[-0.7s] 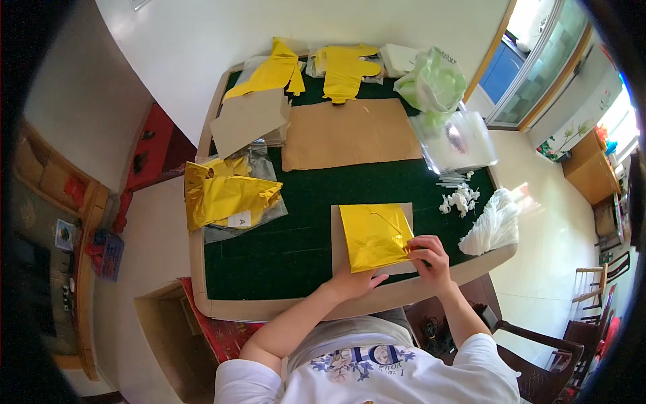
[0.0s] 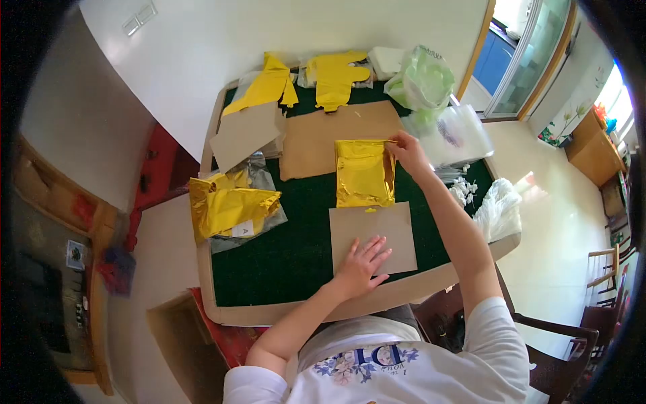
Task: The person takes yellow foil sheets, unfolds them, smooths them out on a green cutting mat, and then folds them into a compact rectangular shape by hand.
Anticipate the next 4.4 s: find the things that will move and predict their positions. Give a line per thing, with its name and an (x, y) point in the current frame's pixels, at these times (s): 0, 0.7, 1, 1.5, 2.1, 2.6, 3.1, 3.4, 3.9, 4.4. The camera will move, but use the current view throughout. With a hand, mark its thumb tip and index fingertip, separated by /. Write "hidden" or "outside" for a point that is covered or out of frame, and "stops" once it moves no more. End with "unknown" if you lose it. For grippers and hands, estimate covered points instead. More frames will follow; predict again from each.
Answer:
folded gold foil sheet: (364, 175) (363, 179) (364, 180) (362, 195) (366, 231) (366, 233) (364, 235) (366, 236) (366, 235) (356, 236)
left hand: (385, 278)/(388, 249) (379, 267)/(381, 241) (362, 256)/(364, 229) (364, 255)/(356, 222) (361, 255)/(361, 225) (337, 243)/(338, 224) (350, 249)/(338, 213) (349, 248)/(342, 216) (348, 244)/(342, 220) (353, 213)/(348, 212)
right hand: (386, 145)/(387, 144) (377, 153)/(376, 152) (377, 154)/(377, 154) (394, 180)/(393, 174) (395, 257)/(393, 254) (392, 264)/(390, 260) (388, 271)/(385, 264) (401, 218)/(411, 215) (387, 211)/(392, 205) (378, 205)/(381, 203)

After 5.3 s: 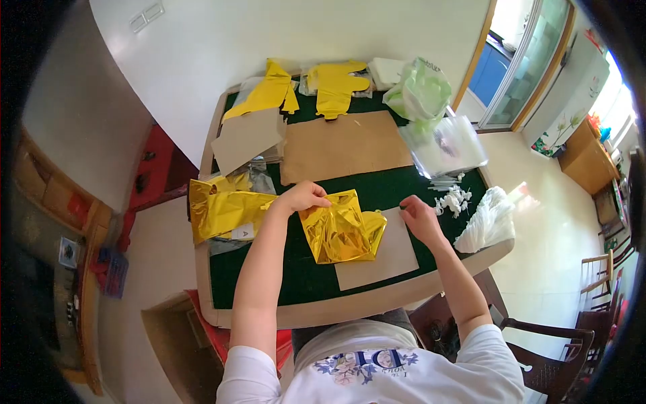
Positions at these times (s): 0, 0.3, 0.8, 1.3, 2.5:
folded gold foil sheet: (341, 228) (344, 230) (344, 240) (346, 236) (367, 234)
left hand: (329, 204)/(325, 207) (339, 199)/(338, 196) (303, 238)/(299, 225) (311, 214)/(318, 203) (339, 242)/(349, 220)
right hand: (400, 213)/(404, 205) (394, 221)/(397, 217) (376, 229)/(376, 225) (370, 246)/(367, 234) (379, 225)/(372, 222)

